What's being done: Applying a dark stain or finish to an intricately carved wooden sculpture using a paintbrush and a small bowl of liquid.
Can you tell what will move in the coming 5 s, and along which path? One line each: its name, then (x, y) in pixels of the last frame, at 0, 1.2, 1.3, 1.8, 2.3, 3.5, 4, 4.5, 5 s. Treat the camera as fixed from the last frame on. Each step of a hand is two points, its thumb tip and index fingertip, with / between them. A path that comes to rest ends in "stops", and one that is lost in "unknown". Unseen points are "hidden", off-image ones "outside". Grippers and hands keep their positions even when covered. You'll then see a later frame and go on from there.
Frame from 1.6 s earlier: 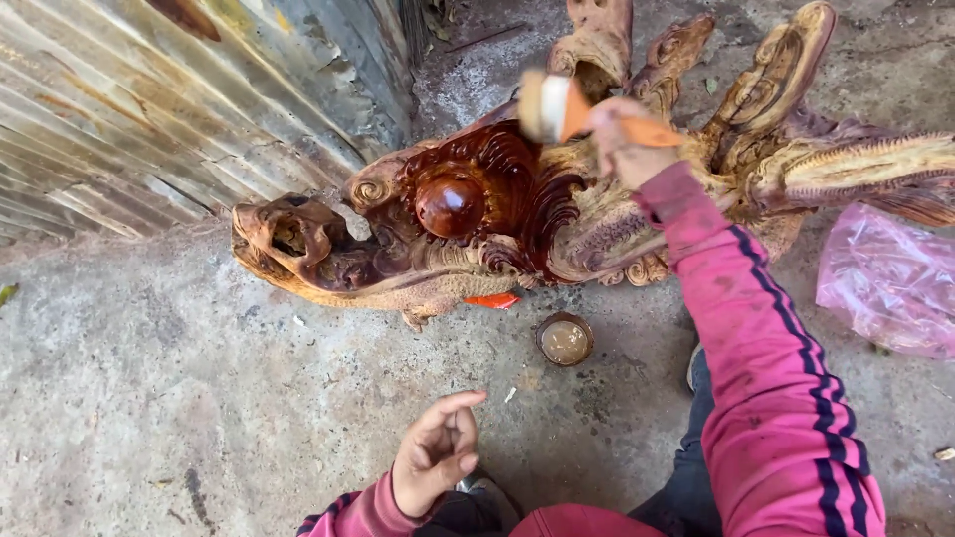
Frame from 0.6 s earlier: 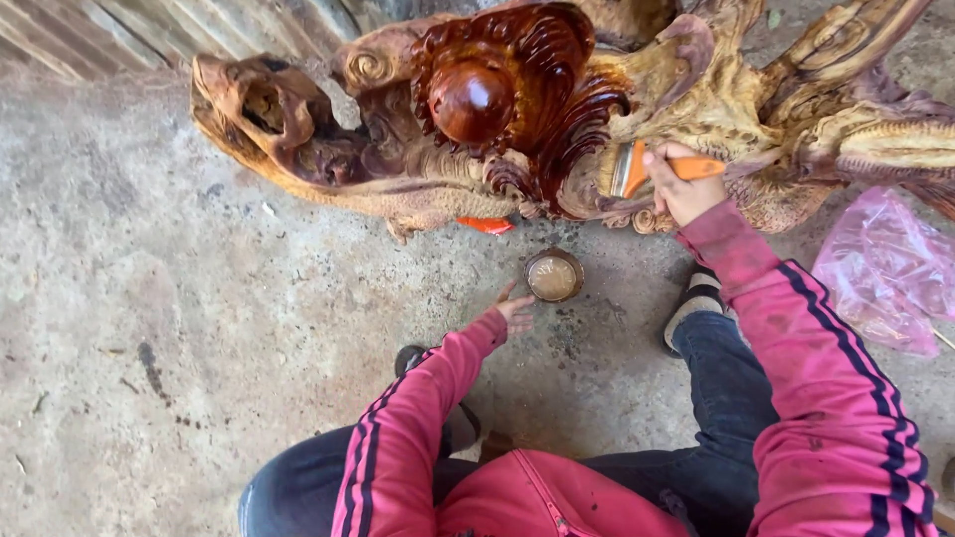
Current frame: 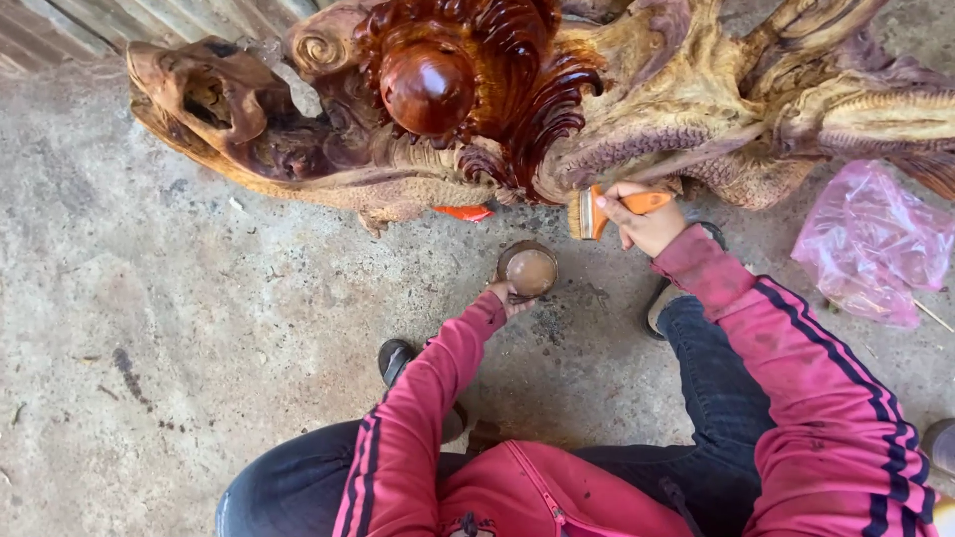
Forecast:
orange-handled paintbrush: (612, 209) (502, 269) (499, 275) (509, 276) (523, 218) outside outside outside outside
small brown bowl of finish: (528, 270) (470, 283) (471, 288) (459, 283) (456, 291) (468, 237) (462, 236) (472, 232) (465, 224)
left hand: (522, 289)/(516, 279) (453, 310)/(461, 287) (453, 314)/(461, 292) (453, 315)/(455, 306) (444, 323)/(452, 316) (468, 293)/(485, 273) (460, 293)/(478, 276) (463, 288)/(484, 271) (464, 283)/(483, 260)
right hand: (596, 202)/(598, 213) (491, 262)/(504, 287) (487, 273)/(500, 299) (491, 265)/(504, 294) (598, 211)/(564, 222) outside outside outside outside

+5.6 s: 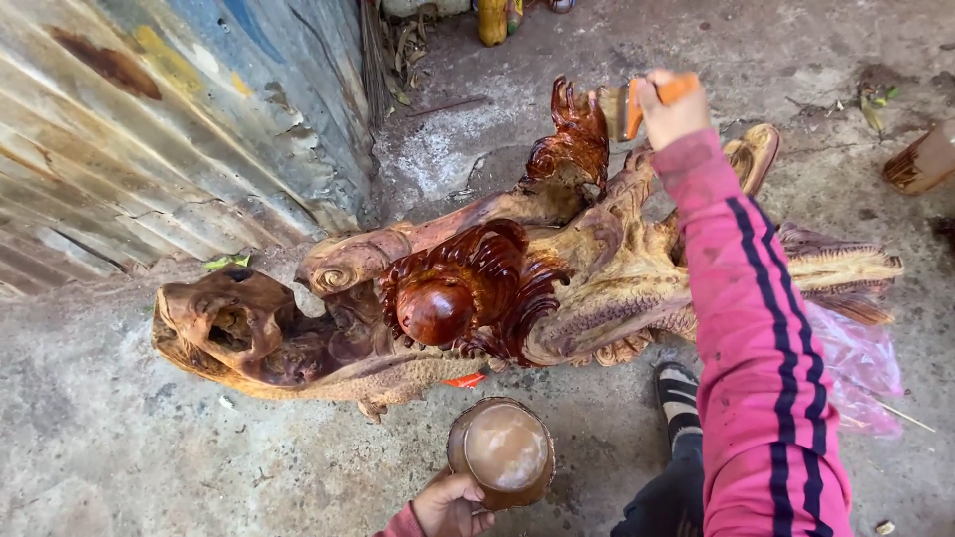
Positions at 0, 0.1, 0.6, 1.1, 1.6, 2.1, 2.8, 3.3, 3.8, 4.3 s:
orange-handled paintbrush: (645, 101) (659, 65) (638, 134) (651, 196) (681, 208) (716, 197) (699, 187) (682, 188) (673, 209) (639, 212)
small brown bowl of finish: (501, 452) (502, 450) (493, 452) (480, 463) (448, 465) (418, 460) (413, 455) (407, 453) (414, 451) (416, 448)
left hand: (485, 492)/(494, 458) (484, 491)/(491, 453) (480, 494)/(491, 459) (464, 511)/(478, 472) (441, 517)/(447, 473) (411, 516)/(423, 479) (404, 505)/(417, 477) (398, 501)/(411, 476) (407, 499)/(417, 474) (405, 497)/(419, 472)
right hand: (641, 87)/(640, 103) (635, 74)/(642, 86) (629, 123)/(625, 131) (630, 188)/(634, 211) (672, 211)/(665, 218) (718, 186)/(701, 184) (724, 181)/(708, 197) (714, 192)/(697, 191) (674, 190)/(668, 205) (637, 213)/(632, 229)

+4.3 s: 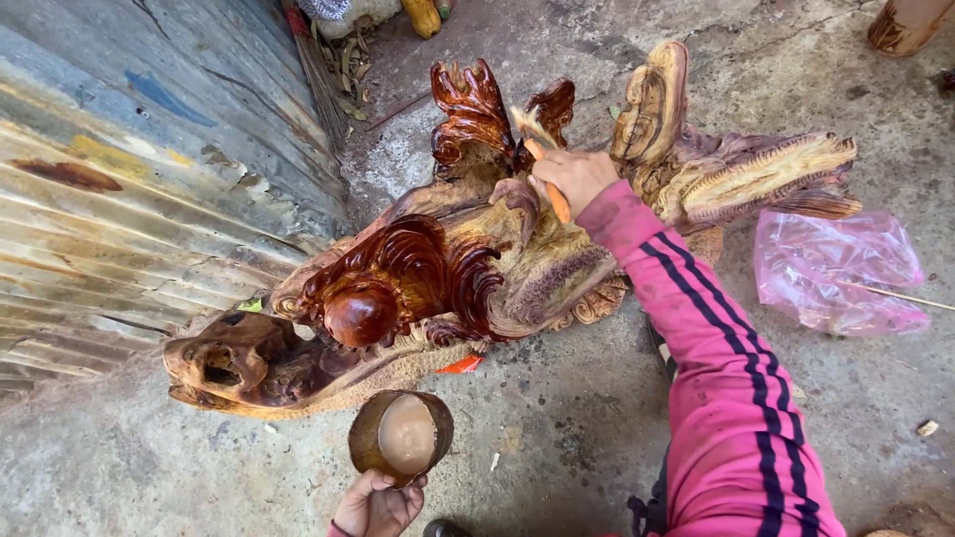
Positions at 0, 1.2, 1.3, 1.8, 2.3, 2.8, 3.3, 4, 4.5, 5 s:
orange-handled paintbrush: (543, 167) (614, 132) (602, 167) (490, 341) (429, 434) (448, 423) (618, 184) (573, 191) (587, 188) (562, 216)
small brown bowl of finish: (401, 434) (405, 434) (406, 435) (451, 425) (470, 430) (456, 430) (427, 434) (413, 430) stops
left hand: (393, 479)/(411, 455) (397, 480)/(411, 455) (398, 481)/(411, 459) (445, 461)/(446, 450) (466, 471)/(451, 441) (457, 472)/(447, 450) (425, 474)/(422, 473) (411, 471)/(422, 451) stops
right hand: (540, 169)/(543, 186) (623, 123)/(595, 139) (617, 141)/(572, 154) (476, 326)/(490, 354) (404, 442)/(434, 457) (424, 420)/(444, 440) (640, 151)/(620, 183) (561, 179)/(562, 196) (580, 197)/(571, 190) (553, 224)/(556, 226)

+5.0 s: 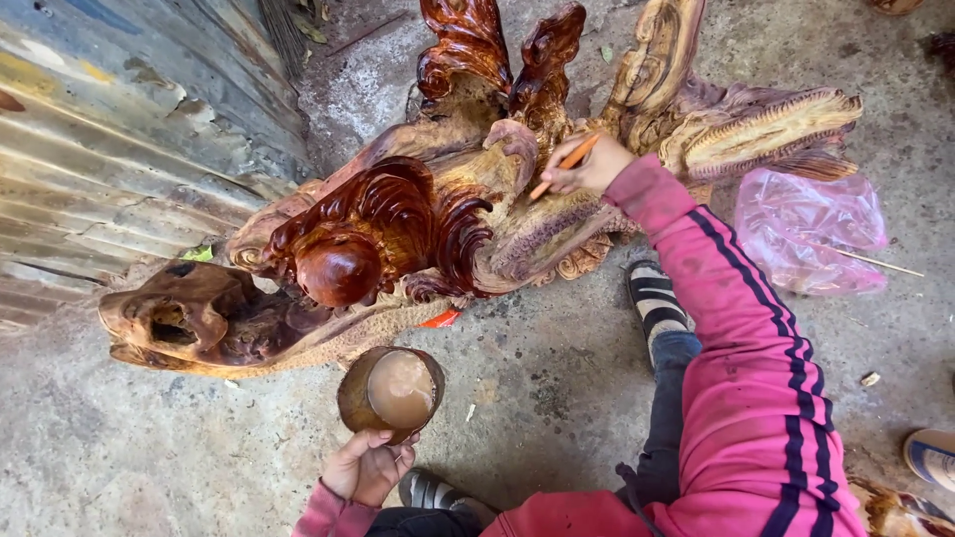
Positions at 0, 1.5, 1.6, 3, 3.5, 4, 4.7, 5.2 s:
orange-handled paintbrush: (555, 172) (558, 177) (561, 178) (606, 149) (635, 132) (652, 126) (602, 148) (568, 262)
right hand: (545, 180)/(547, 182) (557, 167)/(567, 185) (563, 163)/(565, 184) (587, 148)/(595, 158) (646, 118)/(644, 133) (645, 113)/(648, 124) (591, 125)/(601, 146) (552, 250)/(557, 266)

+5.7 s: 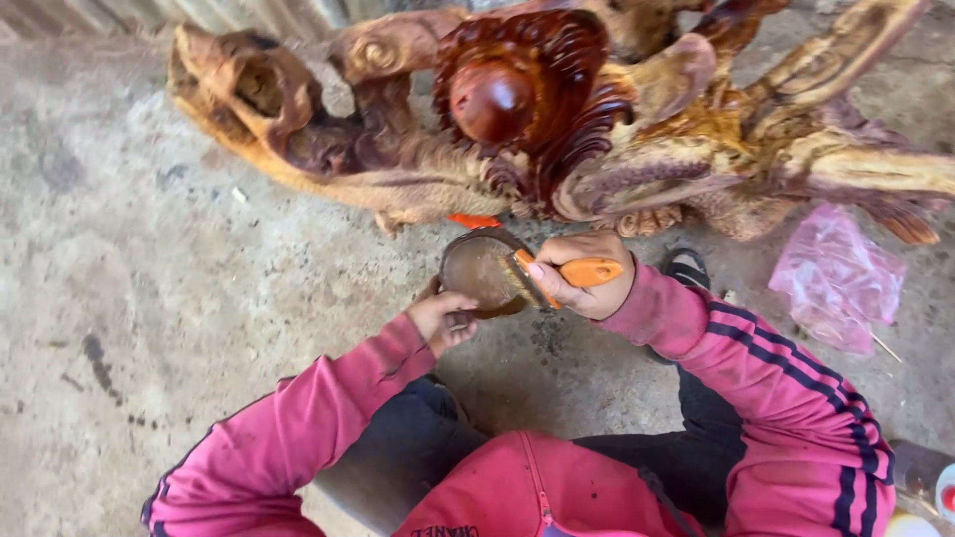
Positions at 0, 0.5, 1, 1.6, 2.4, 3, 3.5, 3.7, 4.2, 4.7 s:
orange-handled paintbrush: (555, 276) (530, 252) (545, 253) (671, 90) (738, 96) (683, 114) (678, 72) (641, 164) (661, 157) (608, 187)
small brown bowl of finish: (486, 273) (506, 270) (499, 268) (494, 261) (469, 260) (469, 256) (459, 261) (460, 263) stops
left hand: (476, 305)/(457, 280) (494, 307)/(477, 274) (486, 304)/(474, 280) (480, 301)/(469, 279) (457, 297)/(459, 286) (456, 293)/(452, 288) (445, 298)/(441, 297) (445, 300)/(442, 300) (451, 303)/(450, 290) (452, 301)/(450, 291)
right hand: (535, 260)/(549, 296) (507, 234)/(529, 266) (534, 244)/(547, 266) (634, 119)/(652, 120) (751, 114)/(761, 101) (667, 102)/(665, 127) (670, 63)/(673, 69) (633, 153)/(633, 161) (642, 163)/(638, 167) (596, 188)/(592, 189)

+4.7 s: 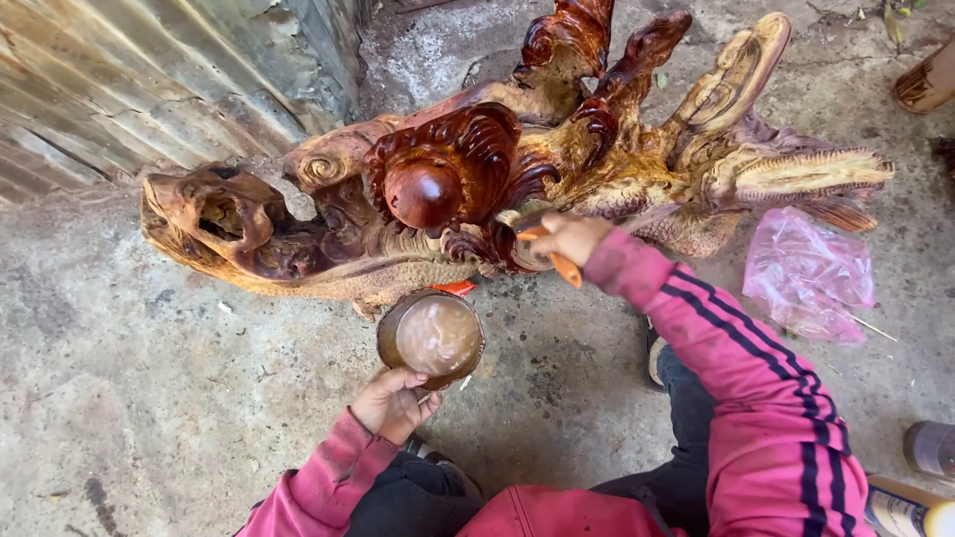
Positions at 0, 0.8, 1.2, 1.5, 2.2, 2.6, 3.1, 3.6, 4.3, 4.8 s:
orange-handled paintbrush: (543, 243) (542, 214) (547, 224) (602, 165) (594, 180) (582, 164) (578, 93) (548, 69) (535, 50) (547, 101)
left hand: (423, 377)/(420, 367) (419, 385)/(415, 385) (418, 385)/(422, 360) (414, 384)/(414, 372) (412, 374)/(418, 353) (413, 367)/(413, 357) (418, 369)/(417, 354) (424, 363)/(429, 337) (429, 367)/(432, 355) (428, 366)/(436, 346)
right hand: (531, 247)/(530, 247) (557, 206)/(541, 224) (548, 232)/(540, 232) (591, 176)/(588, 178) (614, 169)/(584, 176) (578, 168)/(571, 175) (574, 99)/(565, 102) (546, 71)/(539, 87) (533, 66)/(549, 77) (552, 110)/(551, 125)

